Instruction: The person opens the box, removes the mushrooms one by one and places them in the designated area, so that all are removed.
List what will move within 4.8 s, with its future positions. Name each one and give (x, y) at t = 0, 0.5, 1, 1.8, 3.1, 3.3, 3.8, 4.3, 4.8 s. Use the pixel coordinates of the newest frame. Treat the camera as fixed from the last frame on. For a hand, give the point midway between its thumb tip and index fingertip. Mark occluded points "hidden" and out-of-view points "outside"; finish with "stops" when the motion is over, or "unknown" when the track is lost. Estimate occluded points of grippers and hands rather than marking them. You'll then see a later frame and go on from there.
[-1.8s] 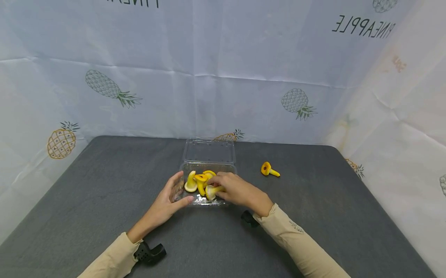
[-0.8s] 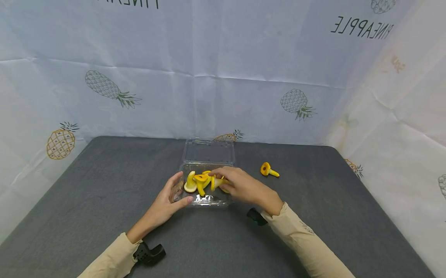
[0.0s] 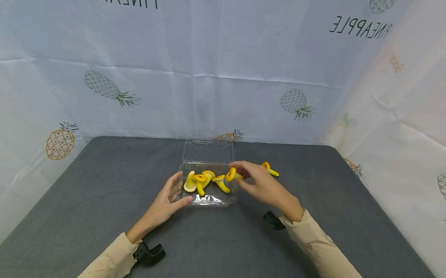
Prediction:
yellow mushroom: (233, 175) (244, 178) (255, 182) (267, 183) stops
right hand: (232, 175) (244, 178) (255, 182) (269, 183) (274, 183) (275, 183) (276, 182) (276, 179) (267, 180)

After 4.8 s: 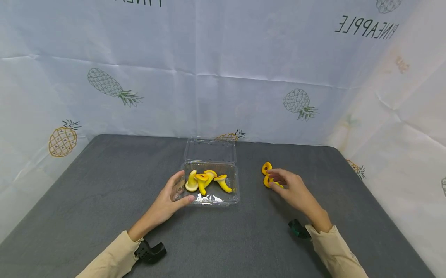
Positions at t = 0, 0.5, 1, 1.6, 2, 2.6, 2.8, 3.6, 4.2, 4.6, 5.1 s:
right hand: (269, 181) (254, 183) (233, 180) (214, 181) (206, 181) (201, 181) (199, 184) (201, 184) (198, 190) (198, 192) (197, 194)

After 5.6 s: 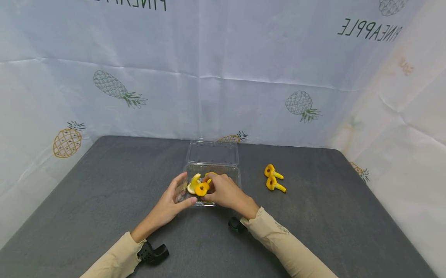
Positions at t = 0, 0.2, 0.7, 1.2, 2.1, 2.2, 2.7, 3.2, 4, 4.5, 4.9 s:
yellow mushroom: (203, 190) (203, 188) (209, 183) (218, 179) (244, 183) (247, 184) (259, 192) (267, 198) (275, 198) stops
right hand: (201, 192) (202, 189) (206, 183) (217, 181) (244, 183) (247, 184) (259, 194) (268, 200) (276, 199) (280, 198) (282, 197)

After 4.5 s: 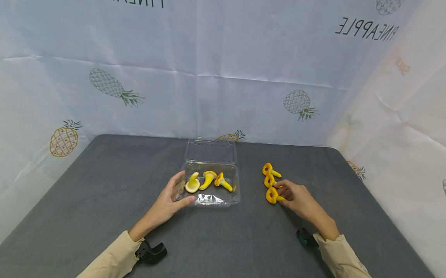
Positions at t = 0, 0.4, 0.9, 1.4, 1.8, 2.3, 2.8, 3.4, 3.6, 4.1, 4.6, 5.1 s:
right hand: (278, 197) (279, 196) (279, 196) (282, 194) (282, 192) (272, 192) (249, 184) (231, 180) (225, 179) (220, 181) (217, 182) (216, 184)

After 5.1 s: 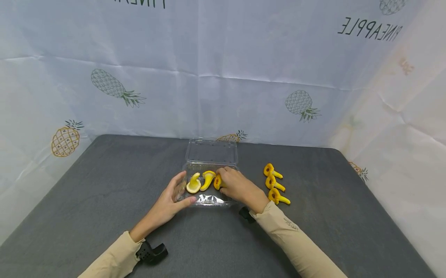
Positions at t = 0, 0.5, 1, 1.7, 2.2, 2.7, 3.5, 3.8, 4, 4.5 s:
yellow mushroom: (220, 182) (218, 185) (216, 183) (217, 180) (223, 175) (235, 171) (259, 170) (270, 169) (278, 169) (290, 171)
right hand: (217, 184) (215, 185) (213, 184) (214, 180) (222, 175) (234, 171) (261, 170) (272, 169) (279, 169) (292, 170)

